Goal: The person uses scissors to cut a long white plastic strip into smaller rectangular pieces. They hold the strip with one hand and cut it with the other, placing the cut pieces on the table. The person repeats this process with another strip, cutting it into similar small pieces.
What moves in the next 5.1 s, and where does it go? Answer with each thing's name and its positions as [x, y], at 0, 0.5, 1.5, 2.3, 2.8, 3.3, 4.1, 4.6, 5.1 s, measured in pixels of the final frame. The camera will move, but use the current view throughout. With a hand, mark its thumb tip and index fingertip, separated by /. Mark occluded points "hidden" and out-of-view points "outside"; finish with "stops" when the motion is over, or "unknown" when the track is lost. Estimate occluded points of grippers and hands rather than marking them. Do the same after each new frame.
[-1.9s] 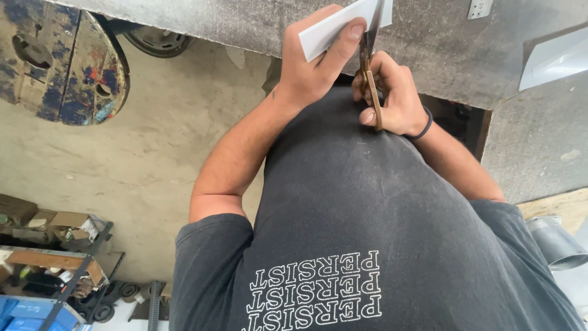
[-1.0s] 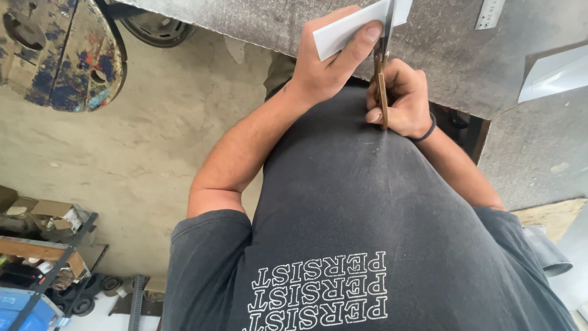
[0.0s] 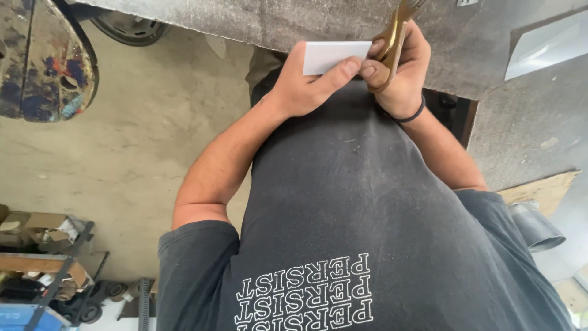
brass-handled scissors: [398, 28] [386, 34] [361, 49] [359, 45] [393, 27] [356, 48] [356, 51] [362, 54] [360, 54]
short white plastic strip: [336, 56] [337, 8] [349, 5] [339, 8] [354, 45] [349, 2] [359, 7] [370, 9] [364, 13]
left hand: [353, 62]/[358, 69] [331, 22]/[336, 40] [342, 12]/[338, 39] [335, 8]/[338, 43] [347, 53]/[343, 57] [331, 2]/[317, 30] [344, 7]/[320, 35] [352, 12]/[322, 41] [345, 18]/[334, 46]
right hand: [363, 68]/[379, 52] [378, 93]/[370, 60] [354, 110]/[360, 77] [350, 105]/[365, 85] [359, 61]/[382, 51] [356, 109]/[360, 76] [350, 108]/[356, 76] [353, 111]/[364, 87] [351, 112]/[364, 89]

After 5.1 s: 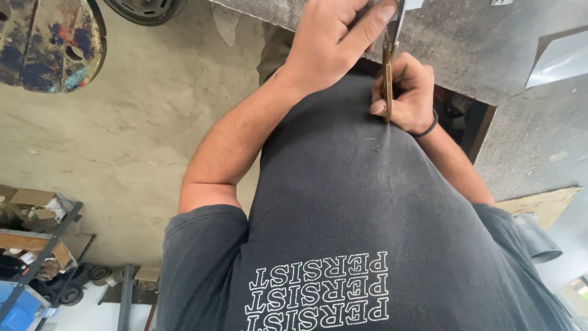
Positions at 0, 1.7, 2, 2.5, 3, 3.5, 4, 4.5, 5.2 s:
brass-handled scissors: [390, 50] outside [511, 3] [510, 18] [510, 18] [510, 18] [510, 18] [510, 18] [519, 6]
right hand: [373, 108]/[386, 87] [461, 36]/[489, 58] [458, 56]/[483, 57] outside outside outside outside outside [488, 42]/[492, 31]

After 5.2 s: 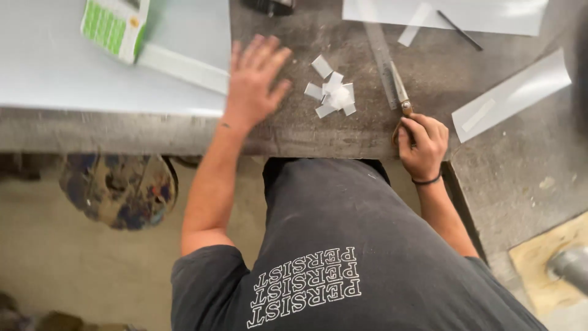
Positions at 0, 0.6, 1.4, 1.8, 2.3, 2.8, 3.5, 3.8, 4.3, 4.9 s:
brass-handled scissors: [405, 108] [412, 120] [379, 173] [324, 128] [317, 134] [303, 160] [296, 165] [295, 167] [297, 166] [300, 164]
long white plastic strip: [186, 70] [239, 110] [241, 143] [245, 156] [233, 177] [223, 172] stops
left hand: [291, 88]/[289, 56] [250, 117]/[240, 92] [247, 152]/[267, 138] [256, 165]/[277, 152] [290, 176]/[291, 184] [272, 151]/[281, 161] [273, 156]/[267, 167] stops
right hand: [403, 127]/[402, 122] [417, 148]/[428, 141] [354, 191]/[356, 179] [302, 162]/[310, 159] [302, 172]/[309, 164] [299, 206]/[300, 175] [295, 212]/[300, 187] [294, 211]/[300, 188] [296, 212]/[302, 189] [299, 210]/[306, 193]

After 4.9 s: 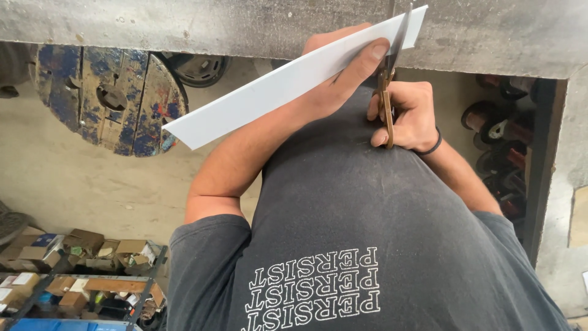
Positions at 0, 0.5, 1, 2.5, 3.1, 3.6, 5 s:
brass-handled scissors: [387, 74] [385, 71] [363, 57] [390, 55] [364, 71] [368, 72] [399, 41]
long white plastic strip: [298, 80] [294, 72] [281, 50] [276, 77] [290, 75] [295, 81] [294, 71]
left hand: [382, 45]/[358, 69] [374, 41]/[367, 68] [351, 23]/[358, 54] [346, 60]/[344, 73] [356, 47]/[345, 68] [359, 50]/[344, 71] [344, 75]/[343, 96]
right hand: [377, 142]/[375, 119] [372, 132]/[376, 120] [364, 108]/[365, 117] [380, 110]/[363, 98] [360, 131]/[355, 111] [360, 132]/[364, 119] [369, 84]/[371, 88]

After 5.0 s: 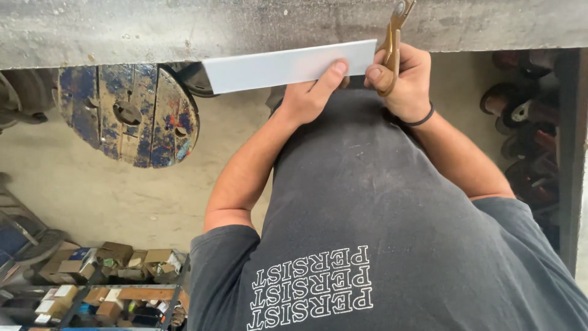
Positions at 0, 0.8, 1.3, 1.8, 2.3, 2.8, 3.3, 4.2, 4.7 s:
brass-handled scissors: [397, 23] [357, 59] [359, 59] [361, 56] [360, 54] [356, 51] [368, 31] [359, 51] [358, 51]
long white plastic strip: [290, 66] [287, 64] [289, 64] [288, 58] [287, 52] [280, 45] [280, 70] [295, 46] [295, 49]
left hand: [341, 64]/[343, 86] [340, 37]/[334, 57] [342, 36]/[331, 58] [337, 31]/[339, 50] [336, 26]/[340, 47] [329, 18]/[345, 40] [338, 62]/[348, 74] [341, 20]/[333, 45] [340, 22]/[334, 45]
right hand: [369, 72]/[372, 76] [360, 119]/[357, 104] [358, 118]/[359, 103] [357, 116]/[366, 107] [357, 112]/[369, 108] [353, 104]/[368, 105] [353, 82]/[362, 89] [358, 111]/[358, 96] [356, 111]/[359, 97]

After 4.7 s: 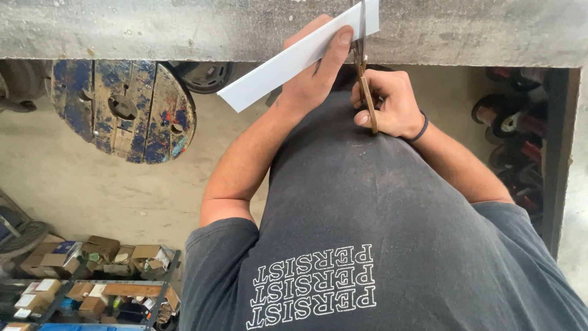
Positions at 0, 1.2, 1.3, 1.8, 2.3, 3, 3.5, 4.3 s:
brass-handled scissors: [361, 60] [362, 53] [360, 50] [400, 41] [360, 65] [360, 70] [360, 67] [362, 59]
long white plastic strip: [300, 56] [297, 41] [295, 37] [316, 77] [292, 48] [308, 59] [309, 53] [296, 51]
left hand: [347, 33]/[338, 54] [344, 25]/[341, 55] [342, 21]/[351, 47] [352, 85]/[366, 84] [330, 38]/[342, 47] [343, 44]/[340, 58] [344, 45]/[347, 60] [342, 49]/[349, 69]
right hand: [357, 119]/[360, 104] [356, 109]/[367, 108] [355, 104]/[367, 107] [367, 89]/[379, 94] [361, 122]/[356, 106] [358, 124]/[358, 109] [352, 119]/[361, 114] [350, 109]/[361, 108]

